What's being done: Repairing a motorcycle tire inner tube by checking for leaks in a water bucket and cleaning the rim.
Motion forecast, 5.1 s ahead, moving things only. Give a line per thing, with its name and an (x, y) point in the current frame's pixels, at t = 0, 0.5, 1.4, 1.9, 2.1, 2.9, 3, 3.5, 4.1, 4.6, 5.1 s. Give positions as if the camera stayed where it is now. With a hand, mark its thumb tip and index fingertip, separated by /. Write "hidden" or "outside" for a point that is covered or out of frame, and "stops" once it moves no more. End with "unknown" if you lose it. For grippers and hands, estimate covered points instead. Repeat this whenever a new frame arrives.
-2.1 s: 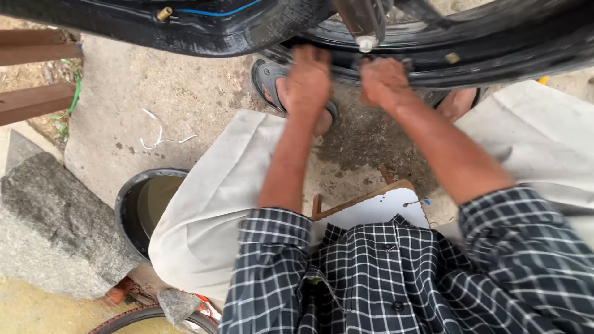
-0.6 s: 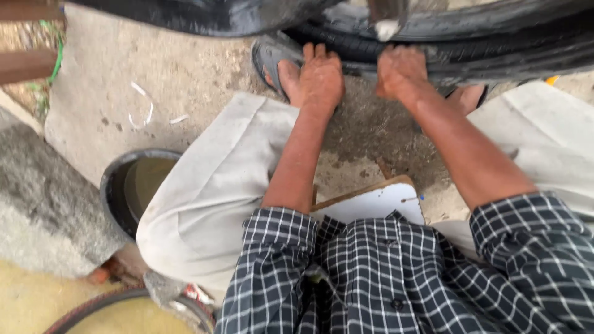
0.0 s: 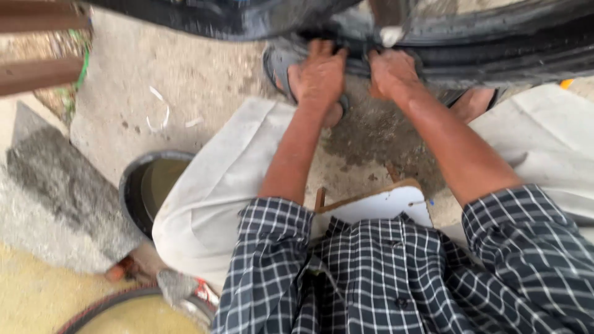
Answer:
grey striped cloth: (414, 58) (487, 54) (378, 49) (428, 50) (410, 55) (388, 47) (388, 58) (383, 45) (452, 54) (430, 52) (468, 41)
black motorcycle wheel with tire: (445, 42) (442, 35) (445, 33) (417, 29) (413, 24) (424, 27) (438, 25) (441, 32) (451, 29) (453, 36) (433, 21)
left hand: (333, 63)/(336, 52) (322, 51)/(321, 50) (318, 58)/(318, 57) (318, 57)/(319, 54) (315, 58)/(317, 53) (321, 59)/(320, 59) (319, 52)/(319, 49) (316, 56)/(316, 50) (314, 41)/(313, 40) (308, 42)/(308, 33) (321, 53)/(321, 47)
right hand: (376, 87)/(376, 52) (428, 85)/(434, 75) (386, 60)/(381, 48) (476, 47)/(479, 30) (451, 54)/(453, 42) (394, 85)/(409, 53) (402, 87)/(418, 68) (373, 78)/(377, 71) (389, 82)/(400, 62) (382, 79)/(395, 78) (401, 80)/(421, 67)

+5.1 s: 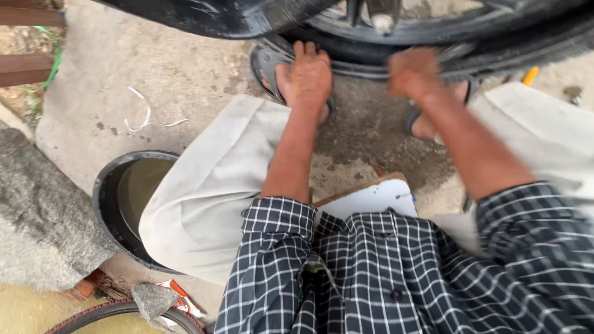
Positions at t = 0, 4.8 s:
black inner tube with blue stripe: (223, 17) (434, 51)
black motorcycle wheel with tire: (418, 35) (457, 208)
left hand: (315, 63)/(314, 58) (91, 108)/(61, 100)

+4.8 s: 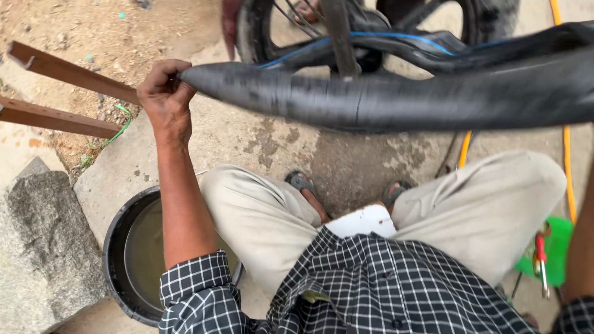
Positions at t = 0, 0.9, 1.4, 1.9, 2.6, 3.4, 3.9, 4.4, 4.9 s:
black inner tube with blue stripe: (381, 97) (402, 116) (415, 126) (380, 141) (348, 133) (337, 107) stops

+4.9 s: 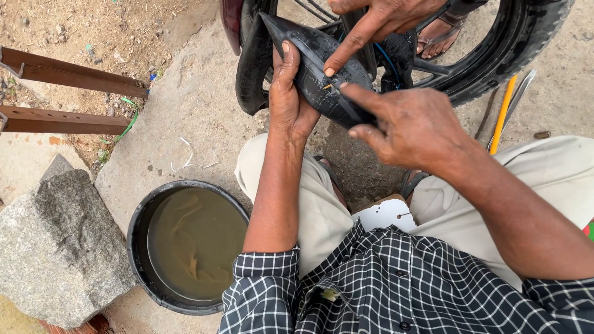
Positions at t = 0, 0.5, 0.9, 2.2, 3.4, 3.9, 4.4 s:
black inner tube with blue stripe: (323, 76) (326, 78) (327, 81) (359, 66) (374, 131) (314, 129) (370, 85)
left hand: (284, 46)/(294, 28) (283, 47)/(292, 29) (285, 48)/(293, 31) (293, 76)/(285, 59) (364, 180)/(346, 146) (344, 158)/(330, 147) (317, 81)/(319, 84)
right hand: (350, 135)/(343, 88) (357, 134)/(358, 99) (363, 151)/(388, 92) (421, 68)/(397, 57) (420, 46)/(406, 44) (286, 88)/(301, 70) (567, 205)/(572, 195)

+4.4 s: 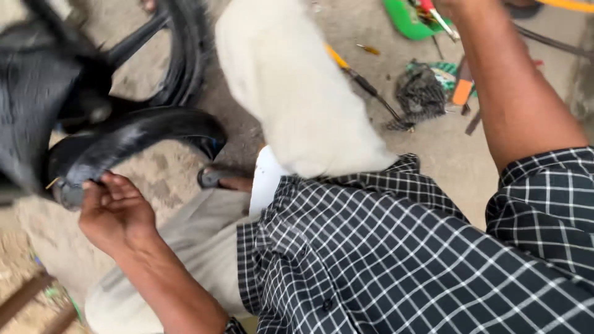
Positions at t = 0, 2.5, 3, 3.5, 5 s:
black inner tube with blue stripe: (116, 144) (191, 83) stops
grey striped cloth: hidden (177, 93) (136, 117) (152, 197) (192, 198)
left hand: (93, 179)/(99, 178) (54, 184)/(45, 174) outside (59, 316)/(34, 330) (218, 297)/(219, 296)

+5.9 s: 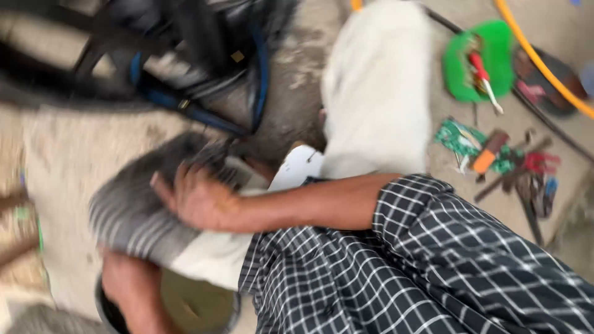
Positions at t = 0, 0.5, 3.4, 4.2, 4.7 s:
black inner tube with blue stripe: (218, 93) (218, 93) (173, 193) (163, 198) (147, 208)
grey striped cloth: (153, 199) (166, 212) stops
right hand: (187, 191)/(164, 163) (439, 54)/(430, 47) (212, 178)/(209, 148) (216, 171)/(193, 134) (209, 175)/(161, 145)

